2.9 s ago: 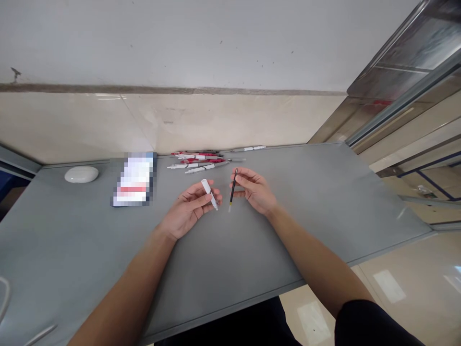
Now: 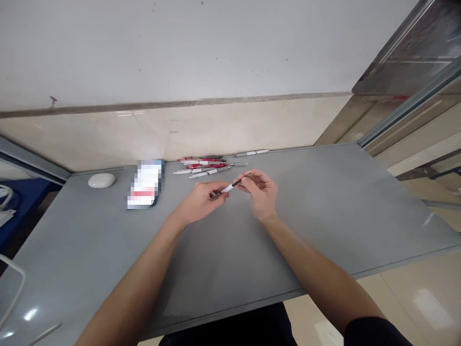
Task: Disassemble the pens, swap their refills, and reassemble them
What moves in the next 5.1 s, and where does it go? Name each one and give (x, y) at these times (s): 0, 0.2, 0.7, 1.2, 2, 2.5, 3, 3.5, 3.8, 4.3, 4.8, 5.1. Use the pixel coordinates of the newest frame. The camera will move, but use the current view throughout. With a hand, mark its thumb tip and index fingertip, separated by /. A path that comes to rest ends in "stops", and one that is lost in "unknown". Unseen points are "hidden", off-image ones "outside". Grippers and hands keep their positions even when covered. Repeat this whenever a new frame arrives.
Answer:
white pen barrel: (223, 191) (222, 192) (214, 192) (203, 190) (202, 189) (201, 193) (204, 196) (208, 195) (209, 189) (212, 188) (213, 190) (216, 195)
black pen refill: (236, 183) (232, 184) (222, 178) (200, 170) (198, 170) (198, 172) (202, 174) (216, 178) (220, 178) (223, 179) (224, 181) (226, 183)
grey pen grip with metal tip: (241, 165) (241, 165) (241, 165) (241, 165) (236, 161) (238, 174) (229, 180) (238, 175) (246, 167) (248, 162) (244, 165) (236, 173)
left hand: (227, 195)/(234, 194) (227, 194)/(232, 195) (221, 189)/(225, 190) (204, 182)/(209, 180) (203, 181)/(207, 179) (202, 185)/(208, 182) (206, 188)/(212, 184) (215, 191)/(219, 194) (217, 189)/(219, 195) (219, 188)/(219, 195) (221, 190)/(222, 195) (223, 193)/(227, 196)
right hand: (244, 177)/(245, 176) (241, 178)/(242, 178) (237, 175)/(236, 172) (240, 168)/(237, 167) (238, 160)/(232, 162) (239, 165)/(236, 159) (232, 174)/(230, 171) (241, 170)/(242, 165) (251, 160)/(253, 156) (256, 157)/(258, 154) (248, 162)/(251, 159) (240, 168)/(242, 165)

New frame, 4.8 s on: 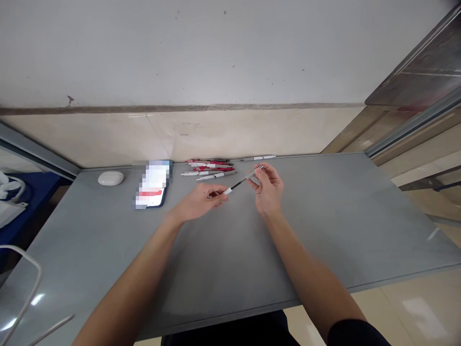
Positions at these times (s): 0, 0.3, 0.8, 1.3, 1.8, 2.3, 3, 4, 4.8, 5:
white pen barrel: (223, 195) (225, 200) (227, 200) (227, 200) (228, 204) (229, 201) stops
grey pen grip with metal tip: (254, 172) (246, 179) (244, 182) (244, 183) (244, 187) stops
left hand: (231, 196)/(231, 201) (233, 199)/(235, 202) (235, 199)/(236, 200) (234, 198)/(234, 203) (236, 201)/(236, 209) (234, 201)/(235, 207) stops
right hand: (259, 169)/(261, 166) (251, 175)/(252, 171) (249, 178)/(250, 175) stops

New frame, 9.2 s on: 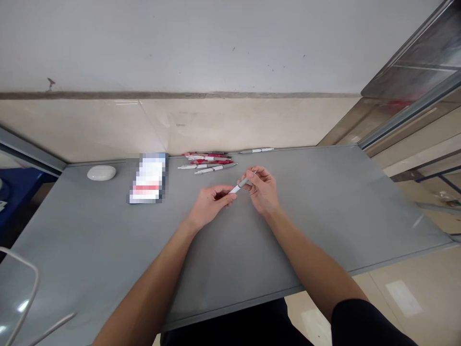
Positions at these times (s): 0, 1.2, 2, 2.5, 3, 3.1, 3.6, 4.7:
white pen barrel: (230, 194) (229, 202) (231, 195) (230, 198) (230, 199) (231, 200) (233, 191) (238, 173)
grey pen grip with metal tip: (244, 182) (244, 183) (244, 181) (244, 184) (245, 184) (246, 185) (249, 180) (223, 175)
left hand: (236, 195)/(237, 194) (236, 198)/(237, 205) (235, 195)/(238, 203) (235, 196)/(238, 203) (236, 194)/(238, 206) (236, 195)/(240, 206) (237, 191)/(240, 197) (229, 178)/(229, 177)

